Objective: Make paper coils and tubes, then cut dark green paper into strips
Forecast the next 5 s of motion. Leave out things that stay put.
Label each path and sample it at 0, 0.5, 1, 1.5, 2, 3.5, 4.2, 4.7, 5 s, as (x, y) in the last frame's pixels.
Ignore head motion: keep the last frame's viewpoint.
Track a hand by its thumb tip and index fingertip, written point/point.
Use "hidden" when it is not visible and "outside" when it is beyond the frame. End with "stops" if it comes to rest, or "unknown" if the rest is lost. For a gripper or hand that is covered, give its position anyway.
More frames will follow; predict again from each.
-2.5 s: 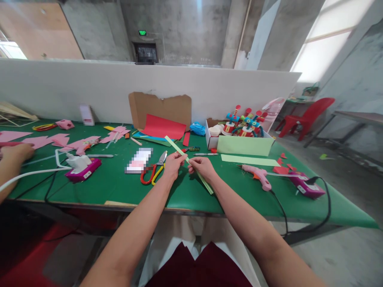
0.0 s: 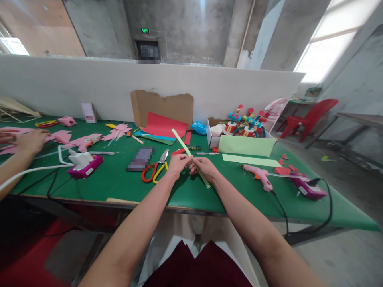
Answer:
narrow light green paper strip: (191, 157) (186, 155) (179, 149) (176, 151) (176, 148) (197, 160) (211, 151) (210, 148) (205, 159)
left hand: (195, 155)/(192, 160) (190, 151)/(186, 158) (183, 148)/(180, 154) (178, 147)/(177, 153) (190, 151)/(189, 156) (207, 169)/(200, 174) (181, 166)/(175, 177) (199, 162)/(193, 172) (194, 171)/(184, 181)
right hand: (188, 157)/(189, 164) (188, 161)/(188, 166) (190, 164)/(191, 169) (191, 159)/(190, 169) (190, 161)/(188, 167) (194, 157)/(191, 160) (207, 146)/(206, 150) (195, 155)/(193, 158) (199, 150)/(196, 158)

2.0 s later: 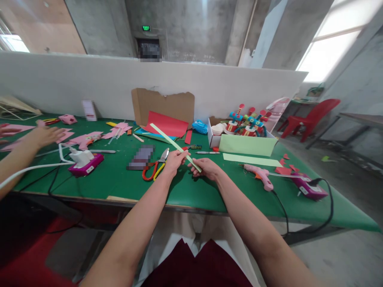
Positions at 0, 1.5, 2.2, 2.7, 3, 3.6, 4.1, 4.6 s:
narrow light green paper strip: (177, 147) (198, 159) (212, 150) (211, 147) (206, 158) (204, 152) (203, 170) (200, 174)
left hand: (191, 150)/(190, 155) (208, 169)/(200, 173) (181, 165)/(176, 175) (200, 161)/(194, 171) (194, 170)/(185, 180) (183, 173)/(176, 184) (195, 149)/(192, 154) (171, 159)/(174, 154)
right hand: (191, 160)/(189, 166) (195, 156)/(192, 159) (208, 145)/(207, 149) (195, 154)/(194, 157) (200, 149)/(196, 157) (209, 146)/(202, 150) (197, 158)/(197, 166) (190, 170)/(197, 176)

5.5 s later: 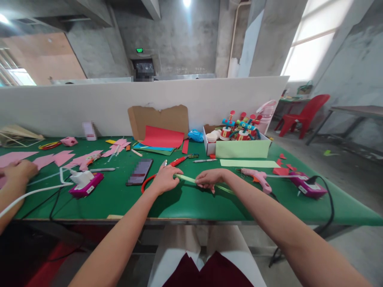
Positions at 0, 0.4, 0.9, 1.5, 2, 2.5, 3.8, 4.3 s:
narrow light green paper strip: (202, 184) (203, 184) (203, 180) (201, 179) (201, 178) (200, 177) (200, 169) (207, 168)
left hand: (176, 178)/(183, 176) (179, 178)/(183, 179) (184, 183)/(181, 187) (182, 186)/(183, 186) (181, 184)/(181, 188) (181, 184)/(180, 182) (180, 168)/(185, 169) (178, 158)/(179, 153)
right hand: (192, 185)/(200, 187) (191, 185)/(201, 187) (191, 188)/(186, 188) (190, 185)/(191, 187) (190, 182)/(192, 184) (190, 182)/(192, 182) (186, 170)/(184, 171) (191, 160)/(189, 162)

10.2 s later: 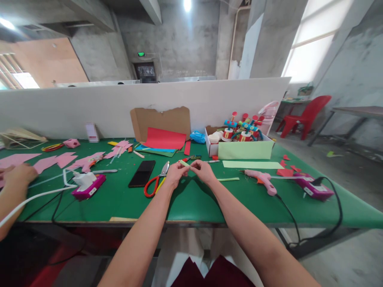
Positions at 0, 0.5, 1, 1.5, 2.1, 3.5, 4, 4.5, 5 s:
narrow light green paper strip: (206, 175) (206, 176) (206, 176) (204, 176) (202, 174) (202, 173) (201, 173) (200, 173) (198, 172)
left hand: (193, 166)/(188, 168) (192, 165)/(187, 167) (186, 160)/(183, 163) (183, 158)/(180, 164) (187, 157)/(189, 165) (192, 164)/(188, 168) (190, 162)/(187, 167) (191, 163)/(187, 168) (187, 160)/(184, 167)

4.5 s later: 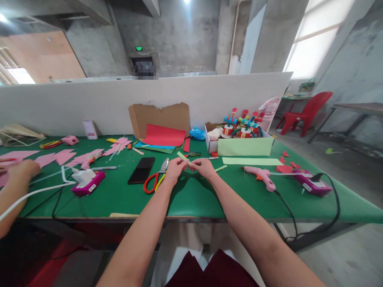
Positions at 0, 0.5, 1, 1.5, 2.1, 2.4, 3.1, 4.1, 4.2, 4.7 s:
narrow light green paper strip: (200, 170) (198, 168) (196, 168) (192, 163) (188, 159) (188, 161) (191, 167) (192, 174) stops

